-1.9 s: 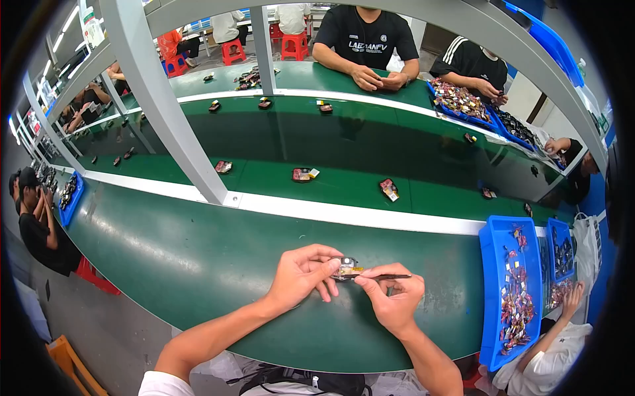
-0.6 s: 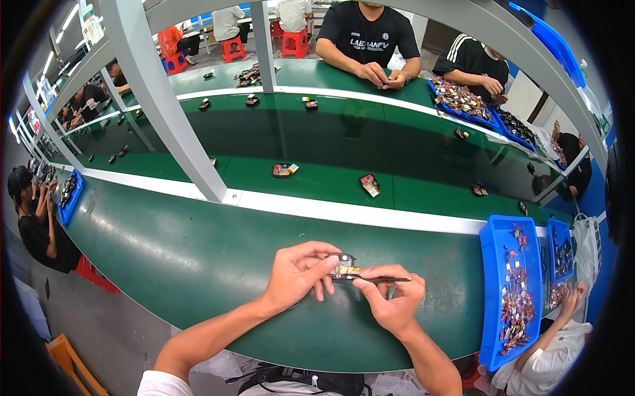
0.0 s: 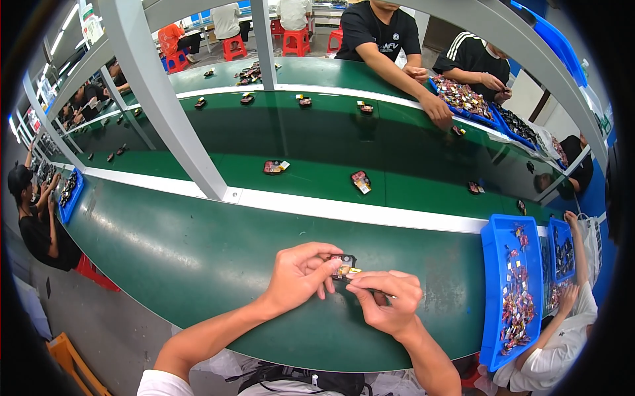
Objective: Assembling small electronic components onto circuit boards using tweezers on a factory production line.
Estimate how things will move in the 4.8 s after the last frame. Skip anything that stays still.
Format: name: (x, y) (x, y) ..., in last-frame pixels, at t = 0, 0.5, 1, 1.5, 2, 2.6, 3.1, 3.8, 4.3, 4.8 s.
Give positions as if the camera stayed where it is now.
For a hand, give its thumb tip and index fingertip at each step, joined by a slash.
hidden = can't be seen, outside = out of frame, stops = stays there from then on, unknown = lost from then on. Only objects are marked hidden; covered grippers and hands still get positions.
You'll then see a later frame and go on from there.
black tweezers: (375, 290) (394, 280) (401, 290) (407, 286) (442, 261) (415, 280) (420, 279) (428, 269) stops
black circuit module with battery: (344, 267) (369, 272) (386, 269) (384, 278) (379, 206) hidden hidden (342, 184) stops
black circuit module with battery: (360, 182) (360, 182) (360, 182) (360, 182) (360, 182) (360, 182) (363, 191) (404, 271) stops
left hand: (336, 262)/(340, 253) (349, 265)/(354, 256) (362, 267)/(365, 258) (369, 261)/(371, 255) (367, 189)/(366, 188) (348, 162)/(347, 156) (345, 178)/(343, 174) (381, 262)/(381, 256) (385, 266)/(384, 257) (388, 268)/(388, 259)
right hand: (353, 283)/(358, 283) (372, 280)/(379, 278) (378, 285)/(383, 288) (389, 279)/(389, 282) (432, 259)/(437, 251) (405, 276)/(412, 275) (408, 277)/(415, 275) (410, 273)/(417, 269) stops

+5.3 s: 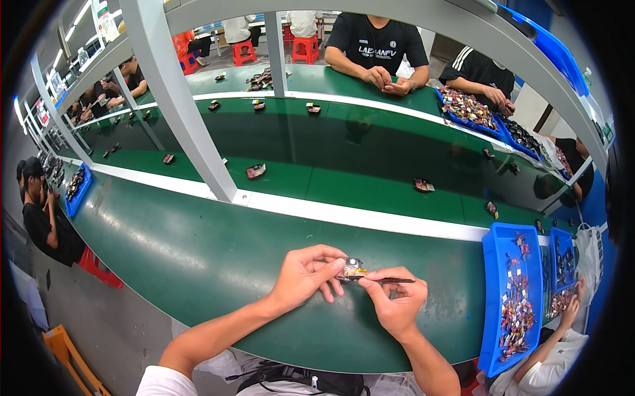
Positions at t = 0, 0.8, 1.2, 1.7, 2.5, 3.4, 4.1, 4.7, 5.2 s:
black tweezers: (386, 280) (385, 282) (383, 286) (393, 292) (389, 285) (369, 282) (374, 278) (386, 273) (384, 277)
black circuit module with battery: (350, 270) (347, 272) (346, 270) (351, 270) (356, 265) (267, 178) stops
black circuit module with battery: (424, 185) (424, 185) (424, 185) (424, 185) (424, 185) (424, 185) (379, 182) (348, 271) (350, 269)
left hand: (340, 263)/(347, 259) (339, 267)/(345, 261) (338, 264)/(344, 258) (349, 265)/(354, 258) (350, 258)/(348, 257) (341, 165)/(342, 163) (364, 177)/(357, 176) (343, 265)/(345, 260) (342, 267)/(344, 258)

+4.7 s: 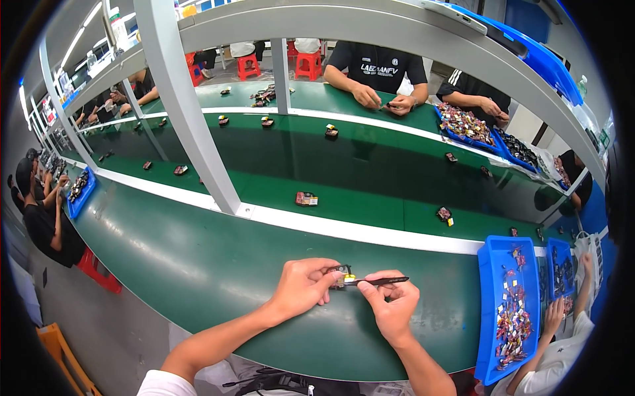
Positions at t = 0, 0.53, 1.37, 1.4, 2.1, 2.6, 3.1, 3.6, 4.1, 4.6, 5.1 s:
black tweezers: (380, 281) (378, 286) (381, 282) (381, 282) (384, 290) (386, 289) (382, 297) (391, 298) (382, 298) (389, 294) (385, 307)
black circuit module with battery: (340, 276) (342, 277) (345, 280) (346, 280) (348, 285) (349, 286) (348, 285) (363, 282) (360, 283) (347, 253) (359, 254)
left hand: (340, 274)/(341, 270) (338, 276)/(340, 268) (339, 278)/(342, 266) (340, 278)/(342, 267) (339, 277)/(347, 275) (341, 278)/(348, 273) (341, 277)/(348, 272) (358, 284)/(362, 272) (355, 283)/(356, 277) (338, 254)/(339, 248) (342, 253)/(344, 245)
right hand: (361, 282)/(367, 279) (359, 288)/(366, 282) (362, 287)/(367, 282) (361, 287)/(367, 282) (361, 292)/(368, 289) (362, 292)/(368, 286) (361, 297)/(367, 292) (369, 300)/(374, 298) (367, 298)/(369, 293) (378, 295)/(381, 288) (375, 305)/(376, 300)

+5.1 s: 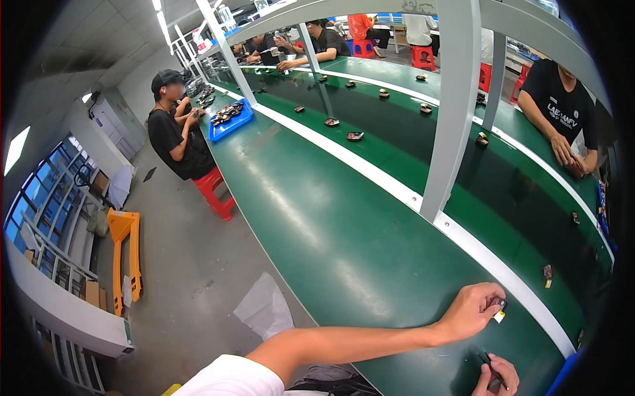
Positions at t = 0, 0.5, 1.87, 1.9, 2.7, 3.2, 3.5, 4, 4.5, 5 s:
black tweezers: (495, 372) (475, 375) (503, 359) (504, 358) (506, 356) (500, 356) (512, 344) (506, 355) stops
black circuit module with battery: (497, 307) (504, 311) (496, 206) stops
black circuit module with battery: (547, 274) (547, 274) (525, 255) (524, 253) (498, 270) (483, 307) (484, 318) (471, 334) (471, 332) (476, 335)
left hand: (496, 304)/(501, 296) (489, 307)/(494, 298) (523, 254)/(526, 248) (523, 253)/(526, 247) (503, 266)/(501, 266) (487, 301)/(482, 301) (489, 312)/(484, 311) (482, 326)/(477, 325) (482, 324)/(478, 322) (485, 327)/(483, 323)
right hand: (489, 365)/(494, 363) (472, 376)/(478, 376) (495, 352)/(502, 352) (498, 354)/(504, 355) (502, 351)/(508, 348) (493, 353)/(498, 349) (505, 341)/(514, 339) (496, 349)/(503, 348) (491, 347)/(497, 347) (492, 349)/(498, 348)

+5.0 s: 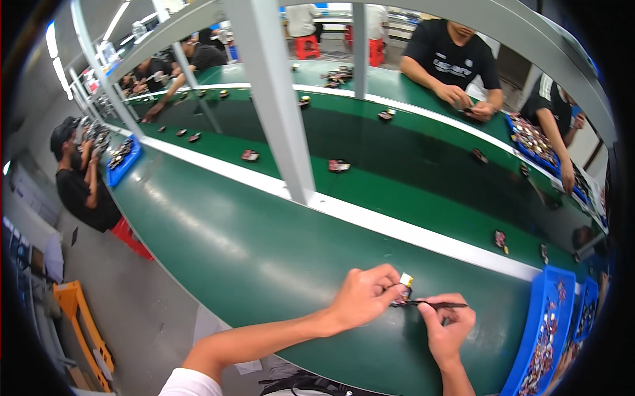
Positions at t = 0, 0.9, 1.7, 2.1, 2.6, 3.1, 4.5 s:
black tweezers: (440, 305) (440, 300) (446, 301) (451, 299) (462, 299) (465, 310) (457, 326)
black circuit module with battery: (401, 294) (402, 299) (409, 299) (418, 301) (432, 300) (437, 302) (434, 305)
left hand: (401, 286)/(397, 283) (401, 291)/(396, 288) (407, 292)/(403, 291) (415, 294)/(411, 292) (420, 296)/(425, 288) stops
right hand: (422, 304)/(429, 302) (424, 306)/(431, 300) (428, 304)/(434, 299) (435, 305)/(439, 299) (449, 305)/(453, 297) (448, 311)/(454, 306) (436, 320)/(442, 321)

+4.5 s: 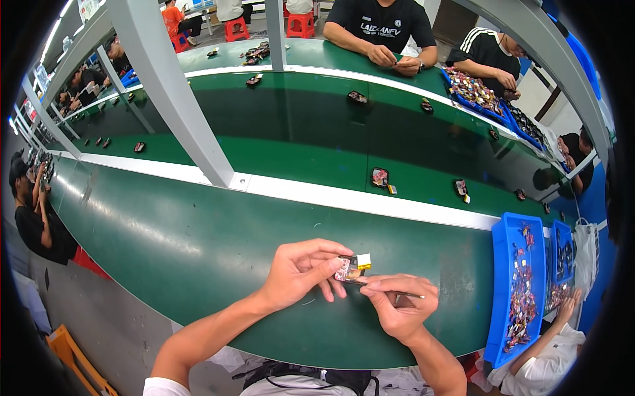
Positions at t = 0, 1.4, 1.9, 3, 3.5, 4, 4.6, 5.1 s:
black tweezers: (393, 290) (367, 304) (369, 291) (377, 272) (386, 260) (388, 264) (392, 261) (393, 263)
black circuit module with battery: (350, 269) (359, 268) (351, 275) (273, 153) stops
black circuit module with battery: (381, 178) (381, 178) (381, 178) (321, 179) (335, 262) (345, 265) (350, 265) (353, 269)
left hand: (338, 262)/(349, 253) (346, 271)/(351, 250) (336, 256)/(335, 245) (315, 173)/(313, 168) (329, 246)/(330, 244) (338, 254)/(339, 250) (339, 256)/(340, 247) (341, 258)/(345, 250)
right hand: (365, 286)/(372, 285) (366, 296)/(355, 296) (354, 284)/(354, 284) (360, 273)/(368, 266) (366, 265)/(373, 258) (368, 269)/(374, 263) (374, 266)/(379, 258) (375, 267)/(380, 260)

